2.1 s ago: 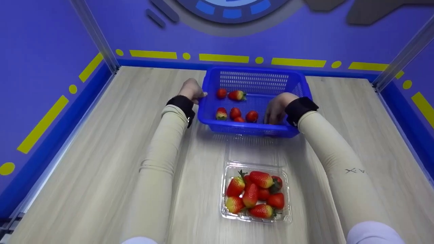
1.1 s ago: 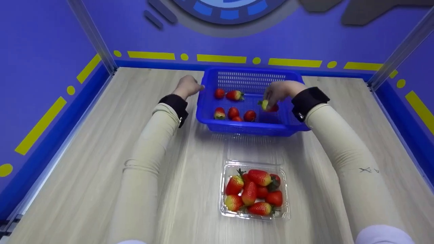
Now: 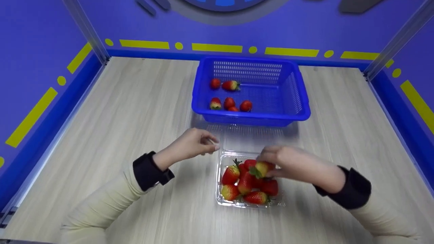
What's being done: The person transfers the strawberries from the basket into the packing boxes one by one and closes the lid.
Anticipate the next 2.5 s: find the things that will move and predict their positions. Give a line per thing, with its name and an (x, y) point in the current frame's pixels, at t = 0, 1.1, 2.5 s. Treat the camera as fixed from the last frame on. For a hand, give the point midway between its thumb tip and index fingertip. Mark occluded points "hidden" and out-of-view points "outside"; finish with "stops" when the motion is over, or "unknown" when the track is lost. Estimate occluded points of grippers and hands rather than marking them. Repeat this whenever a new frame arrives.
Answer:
large red and yellow strawberry: (263, 169) (260, 183) (263, 182)
left hand: (221, 149) (222, 173) unknown
right hand: (265, 170) (266, 185) unknown

